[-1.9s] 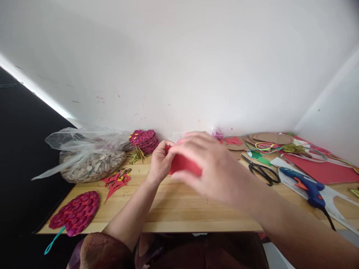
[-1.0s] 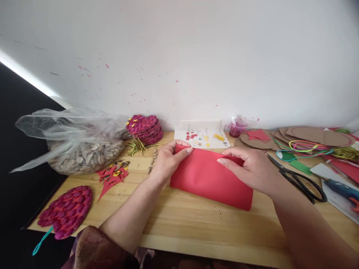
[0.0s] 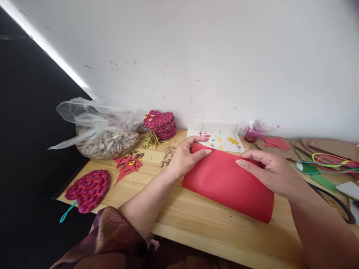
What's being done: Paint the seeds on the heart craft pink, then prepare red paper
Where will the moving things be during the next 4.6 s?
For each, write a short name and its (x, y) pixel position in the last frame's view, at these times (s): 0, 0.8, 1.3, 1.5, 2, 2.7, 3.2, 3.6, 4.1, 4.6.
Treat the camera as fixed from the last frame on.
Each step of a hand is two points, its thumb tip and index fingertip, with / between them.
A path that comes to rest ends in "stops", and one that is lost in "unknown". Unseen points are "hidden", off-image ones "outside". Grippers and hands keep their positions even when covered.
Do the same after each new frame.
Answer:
folded red paper sheet: (228, 182) (228, 178) (227, 178) (230, 172) (231, 160) (231, 159) (230, 160) (232, 158) stops
left hand: (213, 150)/(207, 141) (208, 143)/(202, 144) (207, 144)/(200, 146) (206, 143)/(197, 146) (200, 139)/(191, 142) stops
right hand: (236, 159)/(238, 166) (239, 158)/(240, 162) (239, 159)/(243, 166) (245, 155)/(246, 156) (259, 144)/(262, 137) (260, 142)/(261, 145) (264, 141)/(265, 146) (269, 140)/(270, 146) stops

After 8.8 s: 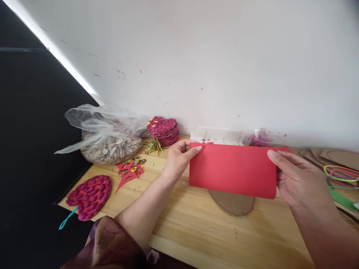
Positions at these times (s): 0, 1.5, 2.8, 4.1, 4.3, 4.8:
folded red paper sheet: (232, 170) (231, 171) (228, 168) (236, 224) (239, 225) (229, 237)
left hand: (205, 145)/(198, 147) (204, 147)/(198, 143) (202, 147)/(198, 143) (196, 231)/(196, 236) (201, 226)/(197, 225) (190, 252)/(191, 259)
right hand: (265, 153)/(272, 152) (263, 153)/(267, 153) (261, 154)/(266, 155) (301, 267)/(299, 263) (303, 264)/(299, 259) outside

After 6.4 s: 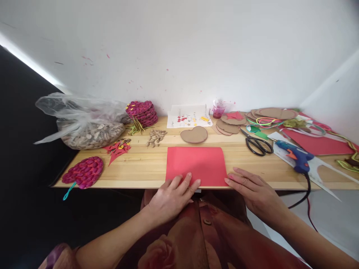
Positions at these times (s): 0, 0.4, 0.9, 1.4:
left hand: (189, 197)/(198, 182) (187, 195)/(198, 181) (188, 198)/(193, 188) (191, 195)/(195, 181)
right hand: (244, 186)/(226, 182) (225, 181)/(214, 179) (180, 177)/(187, 183) (186, 172)/(189, 177)

